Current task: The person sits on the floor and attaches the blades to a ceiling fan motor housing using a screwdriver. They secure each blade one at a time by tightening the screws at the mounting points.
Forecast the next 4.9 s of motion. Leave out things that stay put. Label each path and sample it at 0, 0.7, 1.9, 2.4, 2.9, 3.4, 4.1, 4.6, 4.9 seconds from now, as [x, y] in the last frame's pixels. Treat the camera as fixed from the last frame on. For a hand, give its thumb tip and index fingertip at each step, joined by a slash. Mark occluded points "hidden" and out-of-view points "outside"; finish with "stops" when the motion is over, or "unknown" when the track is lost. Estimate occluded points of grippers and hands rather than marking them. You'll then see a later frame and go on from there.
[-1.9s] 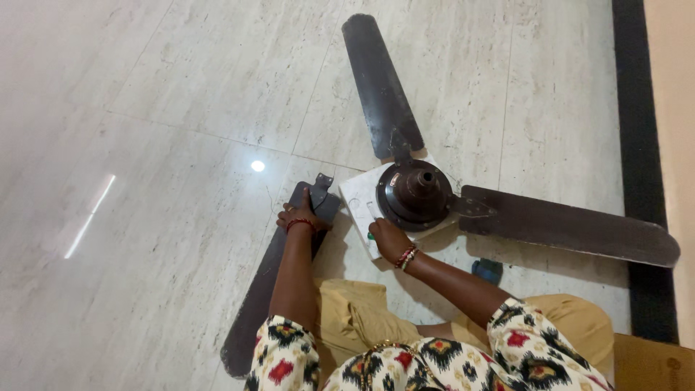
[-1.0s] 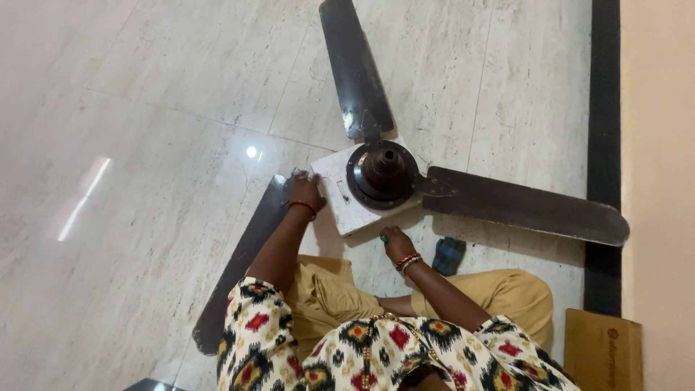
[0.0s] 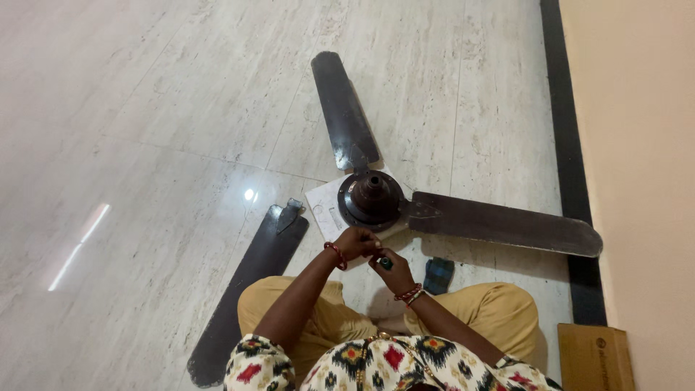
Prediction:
green-handled screwdriver: [384, 262] [428, 221] [375, 171] [376, 170] [375, 169] stops
small metal screws: [376, 249] [380, 266] stops
left hand: [377, 244]/[376, 246] [381, 215]/[381, 215] [374, 224]/[361, 199] stops
right hand: [370, 262]/[374, 254] [411, 221]/[409, 215] [375, 179]/[374, 174] stops

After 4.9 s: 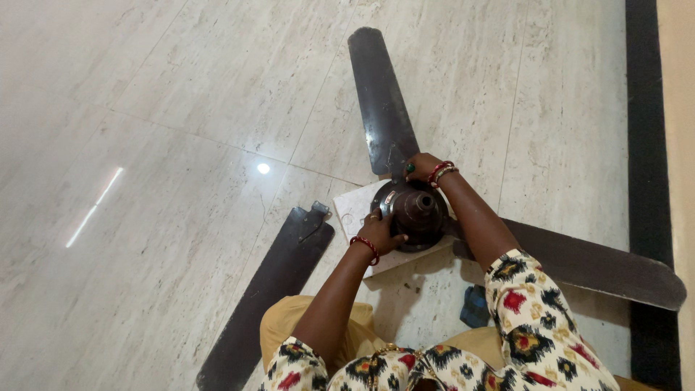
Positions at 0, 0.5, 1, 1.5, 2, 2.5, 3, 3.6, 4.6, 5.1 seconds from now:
green-handled screwdriver: [409, 168] [407, 170] [407, 181] [410, 181] [411, 181] [412, 177] [432, 151] [418, 158] [412, 159] [411, 159]
left hand: [406, 240]/[392, 212] [400, 230]/[389, 213] [388, 188]/[389, 183] [395, 188]/[397, 181] stops
right hand: [407, 180]/[406, 176] [404, 181]/[404, 172] [404, 185]/[403, 177] [405, 187]/[402, 183] [407, 185]/[403, 181] [408, 183]/[404, 176] [415, 150]/[422, 151] [403, 163]/[414, 163] [397, 166]/[411, 165] [399, 165]/[413, 151]

